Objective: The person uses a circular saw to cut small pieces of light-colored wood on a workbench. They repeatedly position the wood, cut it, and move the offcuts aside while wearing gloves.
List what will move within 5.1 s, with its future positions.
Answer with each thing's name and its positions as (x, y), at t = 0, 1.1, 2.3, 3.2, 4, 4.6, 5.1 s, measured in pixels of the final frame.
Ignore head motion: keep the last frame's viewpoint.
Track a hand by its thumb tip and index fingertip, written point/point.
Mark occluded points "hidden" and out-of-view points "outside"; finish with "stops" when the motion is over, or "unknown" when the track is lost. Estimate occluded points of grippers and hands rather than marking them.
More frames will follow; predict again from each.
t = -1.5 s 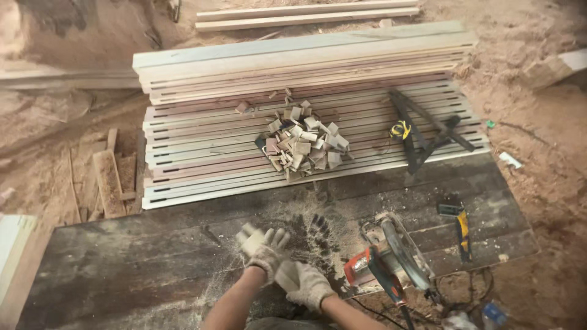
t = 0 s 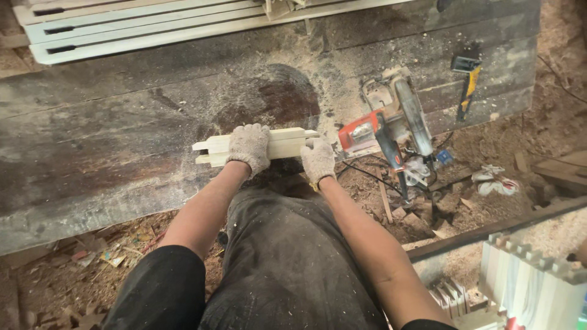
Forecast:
bundle of short pale wood pieces: (259, 147) (266, 154) (253, 161) stops
red circular saw: (389, 126) (384, 127) (286, 167) (271, 161) (259, 150) (249, 137) (227, 96)
left hand: (264, 154)/(264, 138) (263, 167)/(260, 149) (261, 169)/(259, 150) (262, 173)/(257, 149) (255, 162)/(258, 150) (255, 164)/(257, 152) (264, 172)/(259, 160)
right hand: (303, 147)/(304, 145) (378, 134)/(383, 141) (304, 196)/(305, 197) (297, 191)/(300, 190) (292, 183)/(295, 184) (290, 176)/(292, 177) (276, 135)/(279, 135)

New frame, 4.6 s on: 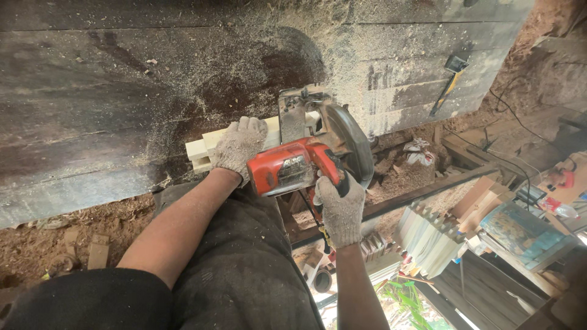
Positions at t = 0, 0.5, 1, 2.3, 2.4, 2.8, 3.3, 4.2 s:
bundle of short pale wood pieces: (251, 140) (248, 140) (267, 139) (231, 125) (225, 130) (224, 130) (253, 104) (395, 194)
red circular saw: (312, 151) (326, 113) (415, 162) (475, 164) stops
small pale wood offcut: hidden hidden (328, 93) (328, 93) (321, 104) hidden hidden hidden
left hand: (256, 143)/(259, 128) (267, 154)/(258, 137) (268, 153)/(265, 128) (240, 150)/(220, 120) (237, 149)/(214, 119) (234, 143)/(214, 121) (259, 127)/(236, 85) (355, 192)/(347, 160)
right hand: (323, 181)/(320, 178) (318, 134)/(316, 131) (385, 166)/(386, 164) (303, 115)/(305, 113) (310, 101)/(313, 100) (342, 24)/(335, 24) (294, 148)/(296, 126) (390, 194)/(391, 187)

